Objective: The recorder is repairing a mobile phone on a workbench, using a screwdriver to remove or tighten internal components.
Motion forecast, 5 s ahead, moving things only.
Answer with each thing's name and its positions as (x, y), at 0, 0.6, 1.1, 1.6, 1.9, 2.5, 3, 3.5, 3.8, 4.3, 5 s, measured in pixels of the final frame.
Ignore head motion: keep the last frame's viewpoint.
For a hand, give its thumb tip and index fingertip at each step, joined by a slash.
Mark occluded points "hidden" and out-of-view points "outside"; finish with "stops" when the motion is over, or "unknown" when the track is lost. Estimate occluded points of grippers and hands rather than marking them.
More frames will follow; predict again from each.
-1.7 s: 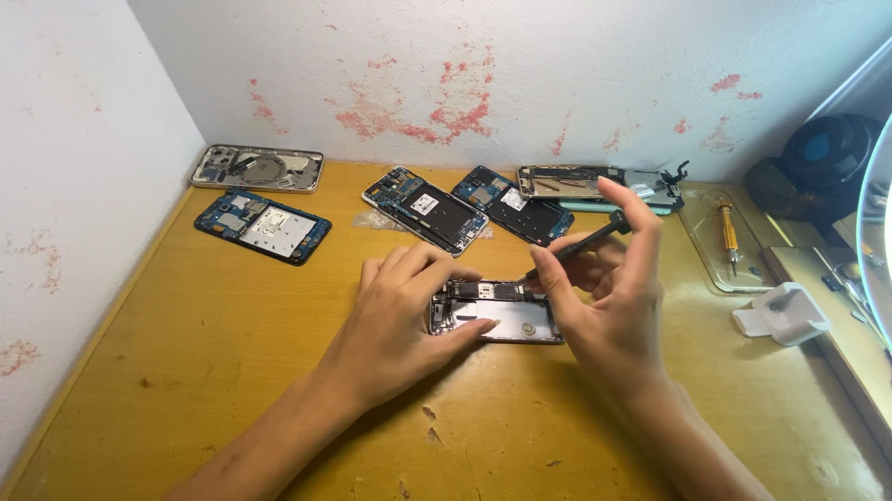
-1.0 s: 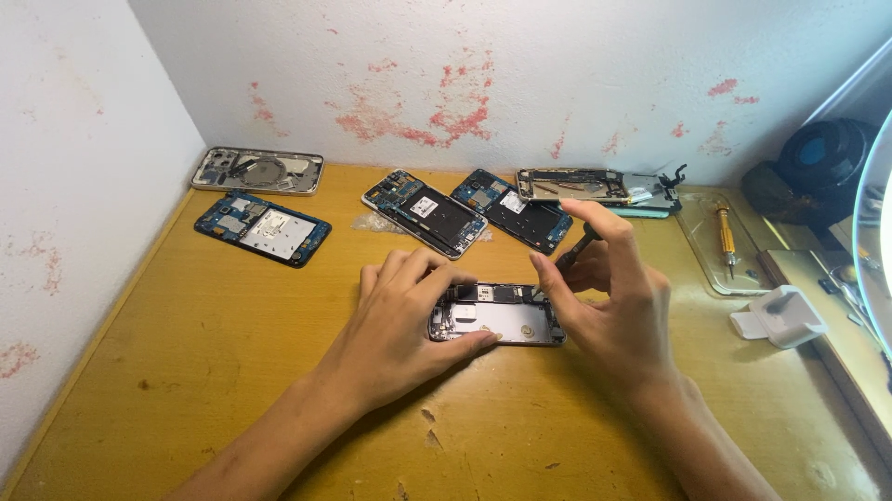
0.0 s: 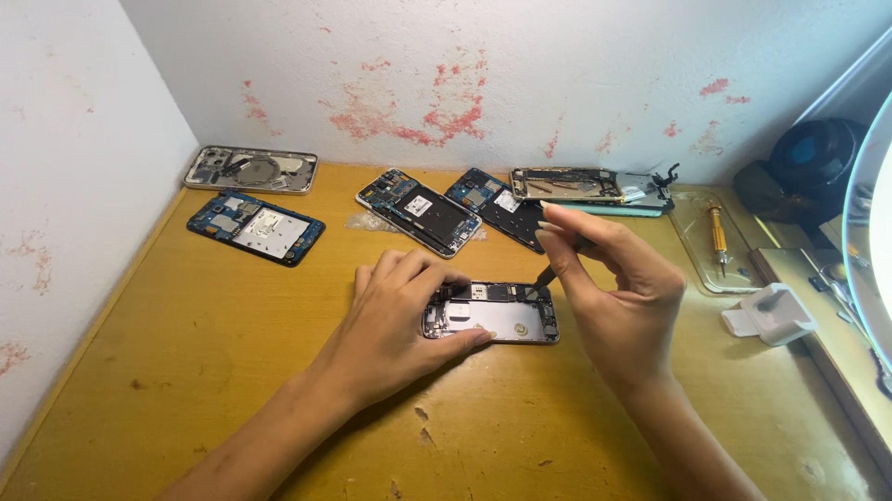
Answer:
black precision screwdriver: (553, 269) (550, 269) (698, 213) (667, 217) (660, 218) (523, 271) stops
left hand: (485, 343)/(461, 285) (484, 342)/(460, 284) (487, 342)/(462, 282) (487, 340)/(463, 284) (485, 338)/(463, 285) (463, 308)/(449, 285) (459, 305)/(447, 291) (455, 306)/(449, 293) (453, 305)/(449, 292) (454, 305)/(449, 294) (460, 308)/(451, 294)
right hand: (548, 241)/(555, 204) (551, 239)/(547, 205) (664, 207)/(725, 172) (645, 208)/(687, 205) (641, 205)/(682, 207) (524, 259)/(551, 245) stops

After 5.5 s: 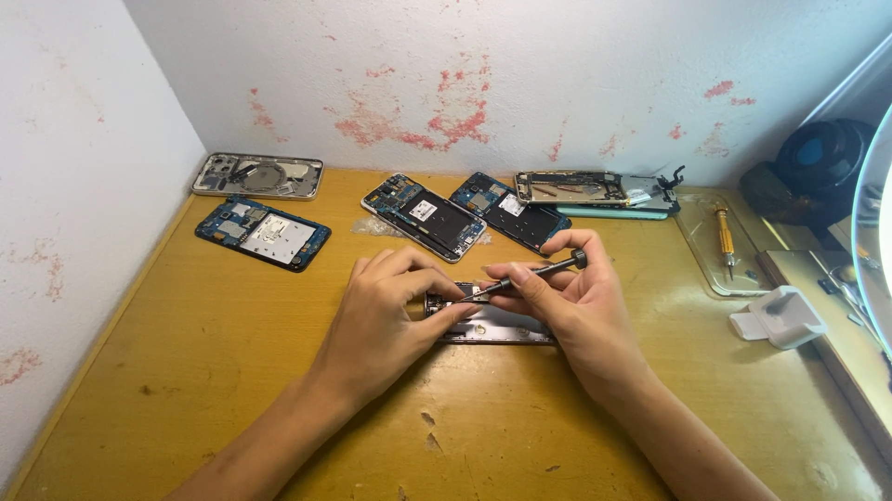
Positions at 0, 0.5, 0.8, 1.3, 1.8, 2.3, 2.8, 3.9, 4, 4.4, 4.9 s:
black precision screwdriver: (525, 278) (592, 256) (590, 258) (590, 260) (588, 260) (575, 265) (572, 267) (664, 227) (660, 227) (634, 233) (544, 276)
left hand: (469, 316)/(454, 300) (489, 352)/(462, 285) (489, 354)/(464, 285) (488, 354)/(465, 285) (490, 354)/(464, 284) (487, 354)/(464, 287) (487, 354)/(464, 286) (475, 329)/(459, 284) (473, 328)/(455, 285) (470, 322)/(460, 292) (470, 320)/(460, 304)
right hand: (524, 268)/(546, 250) (563, 251)/(596, 200) (561, 256)/(582, 211) (558, 259)/(579, 213) (558, 261)/(579, 212) (568, 243)/(568, 192) (572, 242)/(562, 193) (638, 221)/(681, 201) (638, 221)/(681, 205) (608, 222)/(655, 199) (526, 272)/(564, 236)

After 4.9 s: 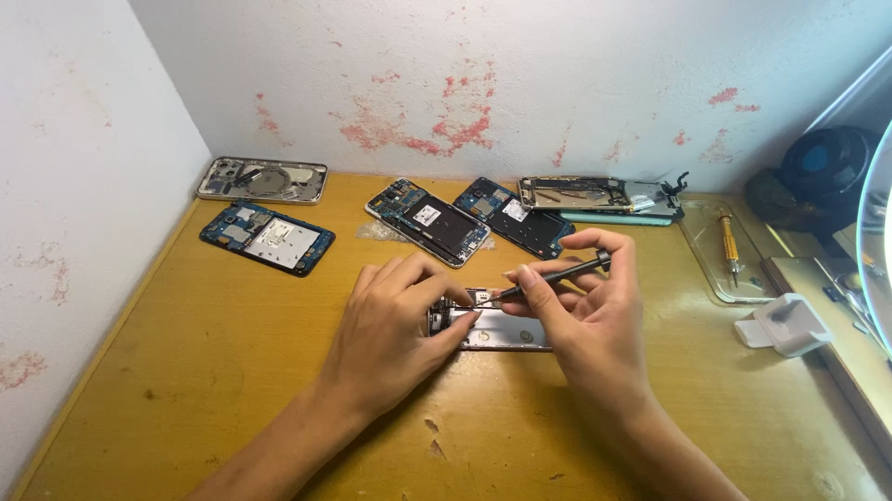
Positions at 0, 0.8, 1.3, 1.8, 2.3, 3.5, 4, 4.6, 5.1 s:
black precision screwdriver: (545, 280) (544, 282) (542, 282) (565, 271) (551, 275) (538, 278) (644, 234) (654, 232) (544, 279)
opened phone with silver battery bay: (495, 319) (495, 319) (495, 319) (503, 330) (507, 339) (510, 348) (514, 347) (500, 328) (490, 326)
left hand: (472, 323)/(462, 307) (468, 320)/(462, 308) (469, 321)/(462, 311) (493, 372)/(470, 301) (494, 379)/(478, 311) (498, 387)/(482, 316) (500, 388)/(483, 313) (490, 364)/(471, 299) (473, 331)/(460, 305)
right hand: (527, 276)/(566, 240) (523, 279)/(563, 243) (519, 283)/(560, 245) (537, 272)/(585, 212) (526, 273)/(558, 214) (510, 289)/(522, 230) (614, 229)/(665, 201) (631, 222)/(684, 205) (529, 275)/(566, 239)

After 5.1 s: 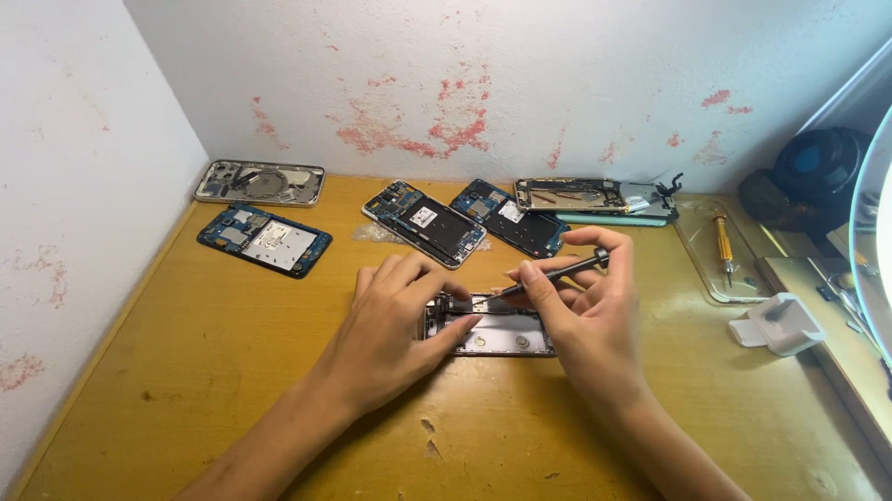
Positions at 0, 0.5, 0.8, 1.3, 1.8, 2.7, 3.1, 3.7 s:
black precision screwdriver: (545, 277) (543, 281) (543, 281) (540, 279) (553, 282) (568, 256) (560, 258) (536, 256)
left hand: (474, 328)/(461, 303) (473, 327)/(463, 311) (471, 325)/(463, 311) (468, 326)/(461, 311) (478, 330)/(475, 318) (492, 343)/(470, 289) (493, 361)/(463, 289) (486, 359)/(464, 290)
right hand: (530, 273)/(567, 237) (528, 275)/(564, 241) (528, 275)/(564, 241) (524, 275)/(561, 240) (516, 287)/(568, 233) (540, 264)/(602, 190) (534, 267)/(580, 198) (511, 264)/(535, 208)

